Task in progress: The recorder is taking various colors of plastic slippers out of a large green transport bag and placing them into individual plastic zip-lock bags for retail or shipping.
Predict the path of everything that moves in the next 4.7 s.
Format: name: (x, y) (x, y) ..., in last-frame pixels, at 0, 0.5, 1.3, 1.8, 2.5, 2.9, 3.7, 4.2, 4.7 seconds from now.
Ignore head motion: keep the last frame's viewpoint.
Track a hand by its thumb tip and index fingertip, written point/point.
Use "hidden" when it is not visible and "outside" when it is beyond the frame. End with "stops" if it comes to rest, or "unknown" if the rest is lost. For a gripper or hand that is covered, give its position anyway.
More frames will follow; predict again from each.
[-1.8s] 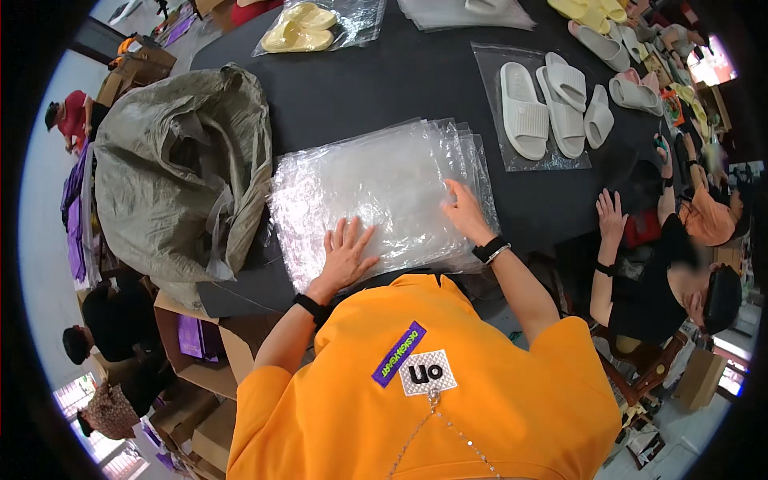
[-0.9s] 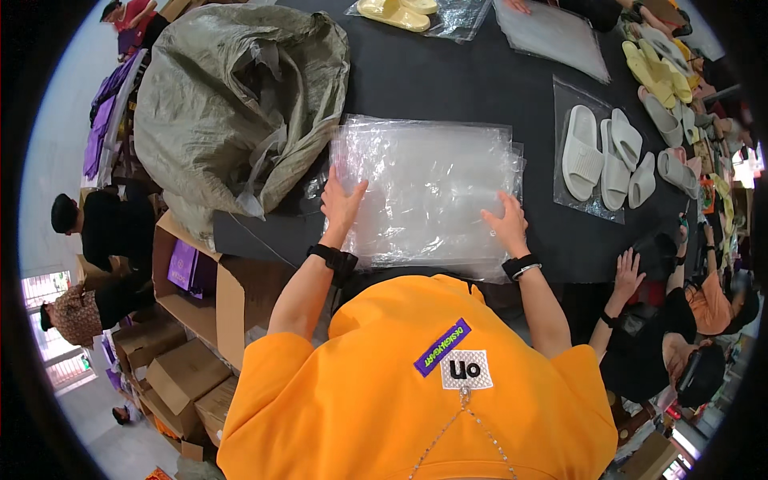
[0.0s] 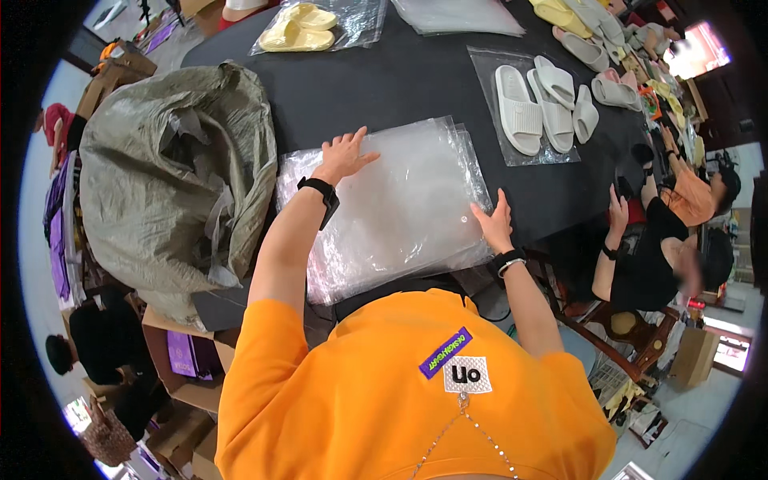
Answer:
large green woven sack: (178, 178) (178, 178) (178, 178) (159, 192) (152, 180) (157, 191) (178, 184) (170, 183) (158, 189)
stack of clear zip-lock bags: (386, 206) (383, 210) (376, 219) stops
left hand: (377, 157)/(363, 131) (381, 179)/(381, 140) (385, 293)/(390, 250) (192, 223)/(161, 205) (124, 264)/(120, 253) (144, 320)/(141, 301) (171, 298)/(165, 285) (160, 291)/(158, 277) (186, 300)/(185, 305)
right hand: (474, 207)/(502, 189) (454, 223)/(475, 190) (450, 273)/(438, 236) (453, 256)/(443, 227) (461, 270)/(450, 229) (467, 267)/(452, 229) (433, 244)/(437, 232) (235, 181)/(238, 191) (142, 169)/(162, 176)

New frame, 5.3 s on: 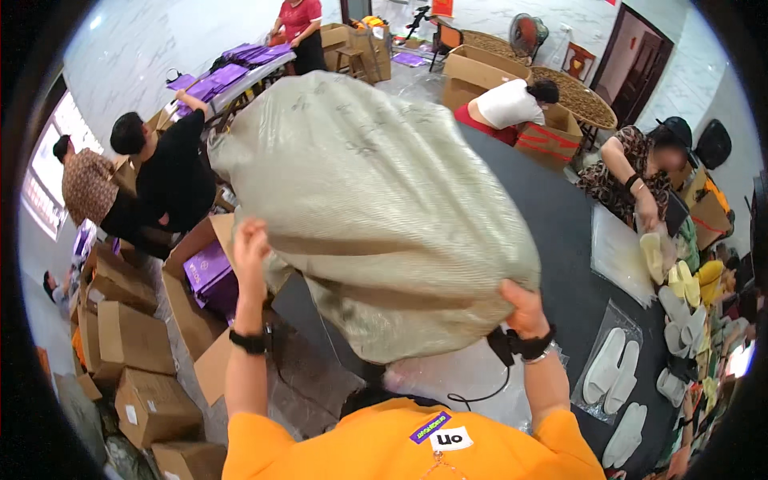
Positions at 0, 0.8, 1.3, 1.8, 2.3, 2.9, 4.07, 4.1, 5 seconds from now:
large green woven sack: (378, 216) (388, 215) (418, 206) (435, 205) (422, 208) (429, 210) (460, 189) (458, 188) (384, 197)
left hand: (267, 232)/(263, 216) (223, 180)/(214, 189) (281, 161)/(282, 163) (414, 249)/(404, 259) (456, 294)/(437, 303) (302, 172)/(274, 130) (436, 98)/(430, 84) (418, 101)/(413, 87) (437, 170)/(450, 153)
right hand: (500, 285)/(489, 257) (549, 342)/(548, 327) (559, 280)/(541, 273) (549, 258)/(524, 244) (502, 274)/(491, 271) (539, 286)/(523, 275) (545, 227)/(520, 214) (536, 212)/(508, 202) (422, 271)/(436, 228)

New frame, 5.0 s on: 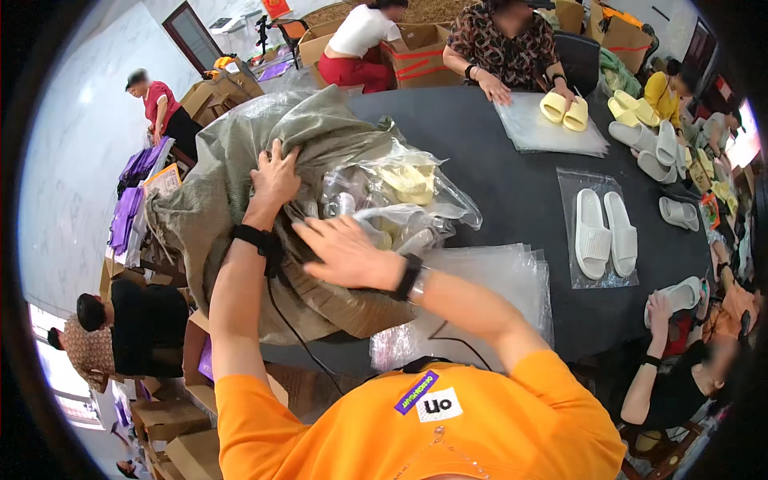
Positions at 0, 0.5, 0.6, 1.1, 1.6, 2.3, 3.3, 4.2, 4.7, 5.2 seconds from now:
large green woven sack: (276, 216) (267, 212) (261, 206) (246, 202) (247, 190) (246, 206) (240, 207) (245, 198) (257, 178) (268, 158)
left hand: (291, 169)/(296, 146) (252, 141)/(255, 129) (258, 142)/(260, 128) (281, 141)/(278, 124) (322, 170)/(319, 138) (303, 182)/(303, 164) (290, 235)/(295, 215) (302, 237)/(306, 206) (214, 257)/(217, 259) (215, 168)/(219, 169)
right hand: (312, 267)/(301, 224) (373, 326)/(371, 290) (365, 324)/(367, 287) (352, 326)/(357, 297) (337, 255)/(343, 229) (361, 235)/(347, 210) (424, 196)/(424, 177) (349, 262)/(342, 215) (327, 229)/(327, 216) (352, 178)/(352, 172)

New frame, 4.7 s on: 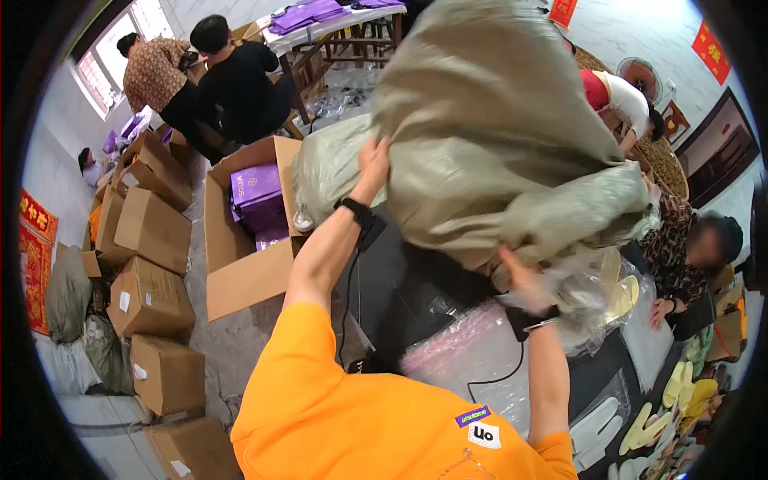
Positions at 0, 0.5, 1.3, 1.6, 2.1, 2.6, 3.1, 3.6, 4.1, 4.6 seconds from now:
large green woven sack: (504, 144) (546, 158) (582, 185) (588, 183) (593, 186) (559, 190) (537, 179) (590, 180) (551, 169) (514, 170)
left hand: (386, 139)/(383, 142) (513, 108)/(509, 110) (516, 127)/(516, 127) (516, 132)/(516, 136) (500, 120)/(498, 125) (522, 133)/(522, 138) (409, 202)/(401, 161) (525, 94)/(540, 81) (454, 90)/(468, 71) (482, 222)/(460, 167)
right hand: (509, 249)/(512, 235) (567, 246)/(565, 237) (555, 240)/(553, 234) (570, 246)/(570, 237) (534, 234)/(546, 224) (540, 241)/(551, 233) (532, 238)/(546, 227) (536, 279)/(555, 277) (508, 250)/(539, 234) (461, 244)/(486, 225)

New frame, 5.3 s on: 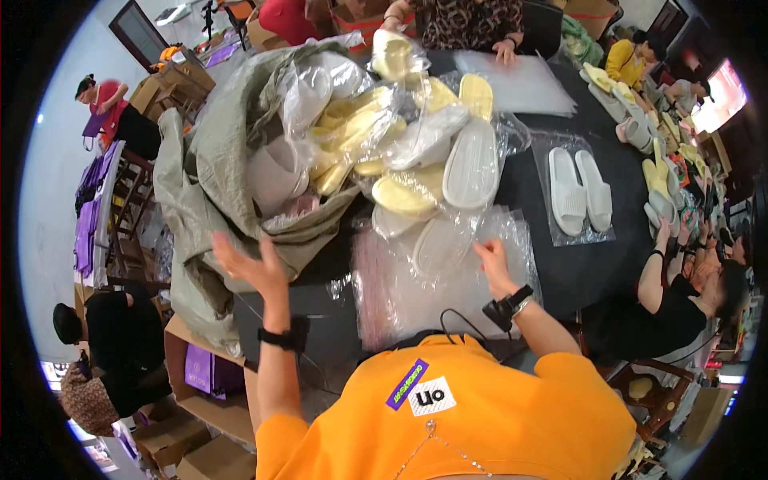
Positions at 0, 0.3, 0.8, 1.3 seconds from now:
left hand: (269, 235)/(225, 231) (342, 264)/(337, 237) (323, 192)/(362, 181) (341, 165)/(378, 160)
right hand: (474, 243)/(479, 245) (448, 229)/(452, 219) (462, 194)/(450, 181) (539, 183)/(537, 166)

